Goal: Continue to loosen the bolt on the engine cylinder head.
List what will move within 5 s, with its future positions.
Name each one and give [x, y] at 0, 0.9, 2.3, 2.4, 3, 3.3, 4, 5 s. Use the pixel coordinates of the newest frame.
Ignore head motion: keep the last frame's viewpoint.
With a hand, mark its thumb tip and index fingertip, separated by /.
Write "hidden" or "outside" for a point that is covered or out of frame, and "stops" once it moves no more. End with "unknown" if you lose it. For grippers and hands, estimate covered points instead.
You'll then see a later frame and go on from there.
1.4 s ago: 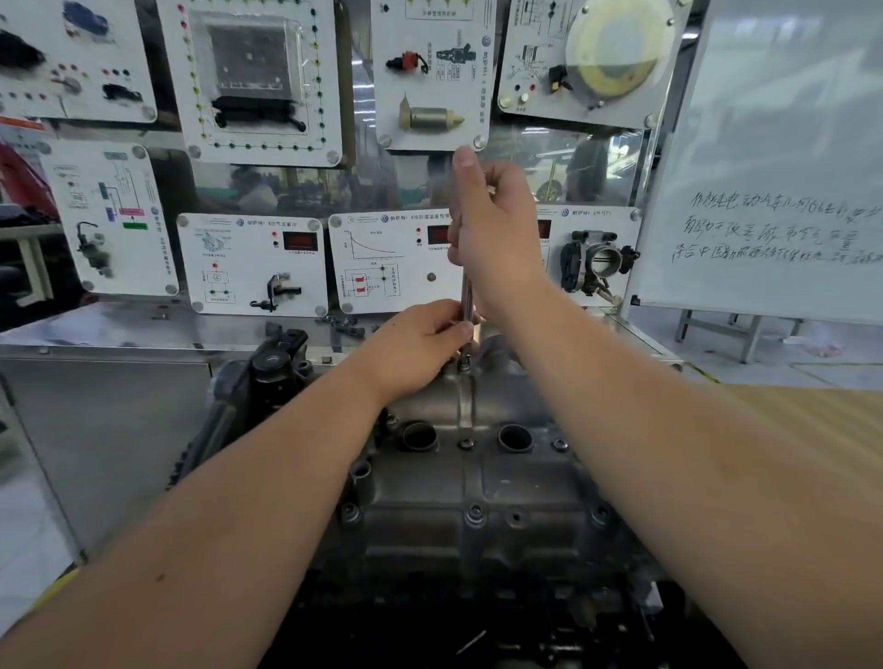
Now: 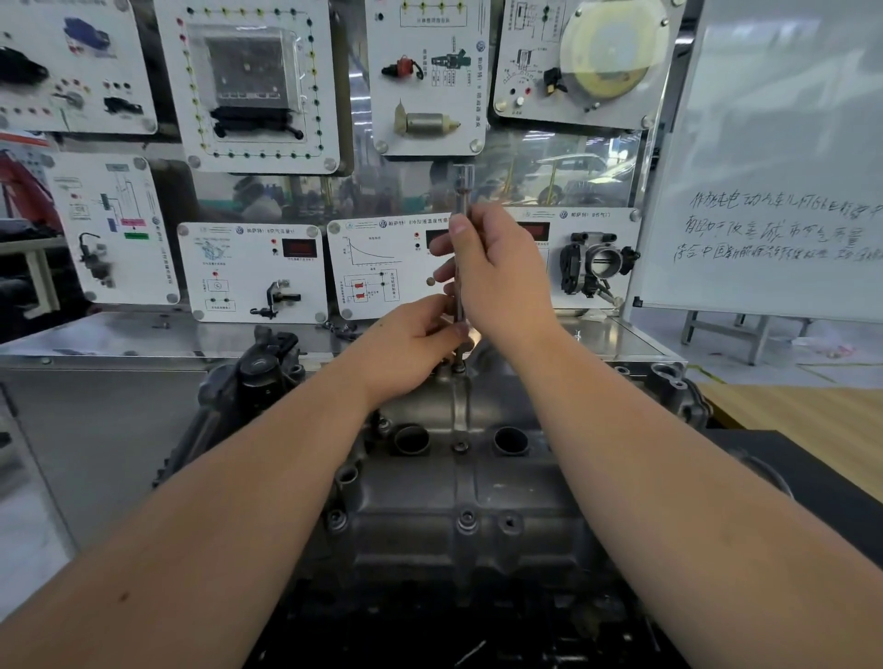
right hand: [456, 217]/[445, 228] [441, 225]/[448, 233] [431, 230]/[442, 225] [442, 230]/[441, 236] [454, 224]/[445, 245] [440, 224]/[453, 217] stops

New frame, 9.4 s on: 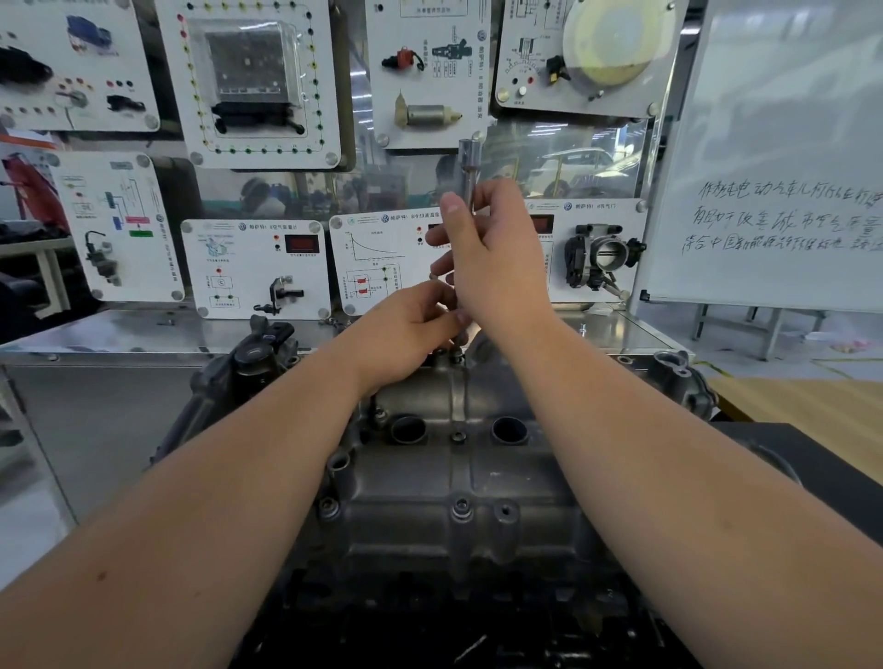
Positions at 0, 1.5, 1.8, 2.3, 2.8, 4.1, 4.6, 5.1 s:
right hand: [447, 190]/[461, 201] [453, 190]/[454, 201] [444, 191]/[451, 194] [437, 195]/[447, 196] [441, 195]/[444, 206] [446, 197]/[441, 223] [455, 198]/[443, 196] [455, 198]/[456, 169]

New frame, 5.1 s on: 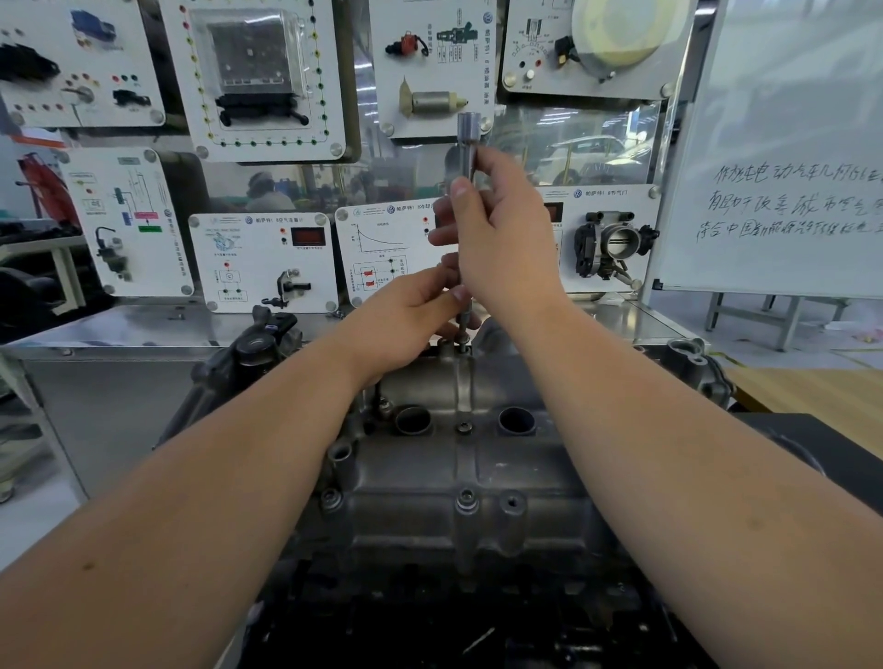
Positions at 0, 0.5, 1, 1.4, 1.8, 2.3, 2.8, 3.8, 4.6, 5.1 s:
right hand: [459, 182]/[459, 152] [443, 185]/[458, 151] [445, 183]/[452, 164] [441, 185]/[451, 166] [445, 180]/[455, 162] [448, 179]/[455, 163] [447, 170]/[461, 157] [443, 180]/[455, 166] [451, 176]/[444, 177] [445, 174]/[448, 160]

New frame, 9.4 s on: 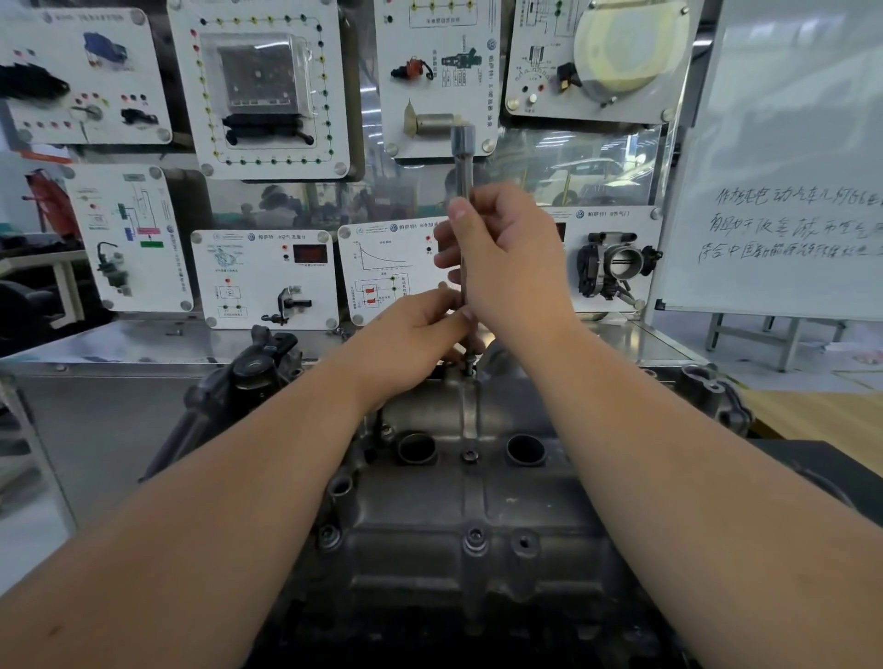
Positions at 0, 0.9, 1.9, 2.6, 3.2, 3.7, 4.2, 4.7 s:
right hand: [453, 203]/[451, 211] [456, 199]/[456, 207] [457, 196]/[453, 207] [466, 190]/[448, 210] [465, 190]/[447, 202] [453, 190]/[448, 198] [457, 190]/[444, 202] [460, 185]/[461, 191]

